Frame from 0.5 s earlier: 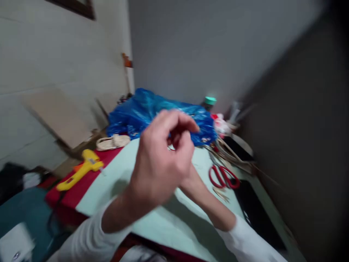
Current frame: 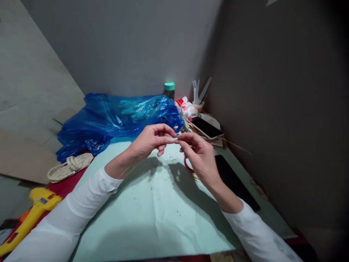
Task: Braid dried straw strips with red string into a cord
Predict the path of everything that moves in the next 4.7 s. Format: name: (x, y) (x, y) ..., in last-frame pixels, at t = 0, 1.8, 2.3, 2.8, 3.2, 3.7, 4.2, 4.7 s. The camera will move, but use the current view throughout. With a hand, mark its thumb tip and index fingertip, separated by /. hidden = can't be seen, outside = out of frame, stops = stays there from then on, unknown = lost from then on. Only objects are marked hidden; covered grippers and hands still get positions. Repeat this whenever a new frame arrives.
red-handled scissors: (189, 164) (189, 164) (189, 164) (189, 164) (189, 164) (189, 164) (189, 164) (201, 151)
small straw scraps: (197, 178) (197, 178) (197, 178) (197, 178) (197, 178) (205, 185) hidden hidden
left hand: (177, 141)/(176, 137) (180, 152)/(174, 152) (180, 145)/(170, 148) (184, 145)/(180, 153) (193, 165)/(189, 170) (201, 185)/(201, 187) outside (189, 164)/(202, 162)
right hand: (180, 141)/(177, 139) (183, 154)/(187, 153) unknown

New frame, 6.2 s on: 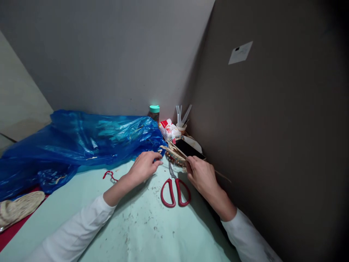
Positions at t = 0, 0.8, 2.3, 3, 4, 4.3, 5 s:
narrow dried straw strip: (176, 151) (174, 177) (164, 162) (170, 191) hidden hidden hidden
red string: (111, 176) (111, 176) (111, 176) (111, 176) (111, 176) (111, 176) (118, 189)
left hand: (163, 161)/(165, 160) (174, 157)/(170, 164) (167, 159)/(169, 162) (173, 155)/(172, 161) (164, 190)/(170, 191) (150, 175)/(158, 175) (114, 158)/(121, 158)
right hand: (188, 165)/(187, 167) (170, 174)/(174, 186) (210, 161)/(206, 162) (161, 178)/(164, 189) unknown

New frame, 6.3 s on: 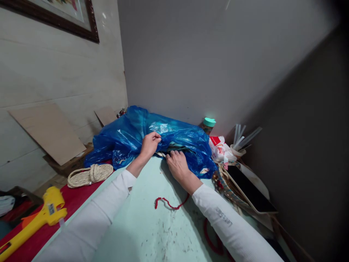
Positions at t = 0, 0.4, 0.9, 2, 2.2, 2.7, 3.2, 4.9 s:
blue plastic bag: (151, 140) (149, 137) (148, 140) (150, 139) (148, 140) (153, 154) stops
thin pale straw strip: hidden (176, 156) (181, 160) (193, 163) stops
wide dried straw husk: hidden hidden hidden (163, 158) (174, 173) (203, 190) (226, 215) (234, 241)
left hand: (160, 139)/(161, 139) (162, 146)/(165, 146) (163, 136)/(164, 136) (160, 137)/(162, 137) (163, 143)/(166, 144) (194, 184)/(192, 192) (228, 232)/(220, 247) (216, 227)/(194, 236)
right hand: (170, 160)/(168, 159) (188, 158)/(183, 159) (192, 165)/(190, 167) (177, 162)/(175, 166) (195, 177)/(196, 186) (212, 194)/(210, 195) (236, 197)/(221, 201) unknown

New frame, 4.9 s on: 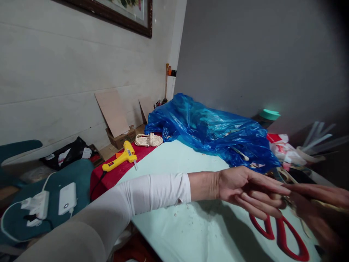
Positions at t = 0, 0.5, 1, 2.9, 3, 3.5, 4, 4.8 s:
wide dried straw husk: (319, 204) (332, 220) (332, 226) (312, 247) (304, 247) (322, 249) (291, 250) (269, 210)
left hand: (286, 195)/(261, 190) (291, 201)/(282, 207) (296, 203)/(283, 200) (322, 202)/(293, 189) (303, 190)/(283, 184) (295, 177)/(290, 174) (301, 188)/(291, 186) (275, 165)/(265, 166)

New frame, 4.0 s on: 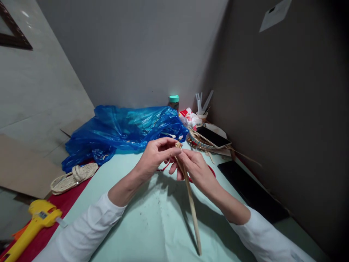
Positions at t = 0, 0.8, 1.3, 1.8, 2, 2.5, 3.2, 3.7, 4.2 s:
wide dried straw husk: (189, 191) (178, 172) (185, 175) (185, 165) (185, 165) (179, 180) (189, 189) (173, 180) (173, 181)
left hand: (181, 147)/(180, 147) (169, 139)/(169, 141) (177, 148)/(176, 144) (177, 149)/(173, 148) (175, 146)/(171, 148) (179, 147)/(174, 153) (182, 150)/(184, 148) (166, 143)/(166, 145) (164, 142)/(163, 145)
right hand: (176, 149)/(170, 164) (174, 153)/(173, 166) (178, 151)/(178, 159) (186, 148)/(185, 158) (185, 148)/(184, 159) (182, 148)/(181, 156) (179, 148)/(173, 157) (158, 177)/(159, 176) (168, 162)/(171, 161)

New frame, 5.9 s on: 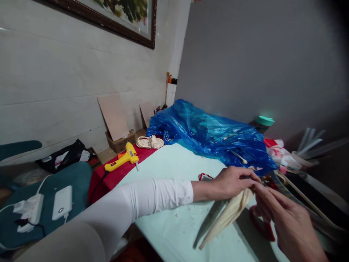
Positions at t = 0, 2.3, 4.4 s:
wide dried straw husk: (231, 211) (226, 213) (280, 228)
left hand: (257, 183)/(264, 186) (263, 185)/(260, 186) (294, 234)/(281, 238)

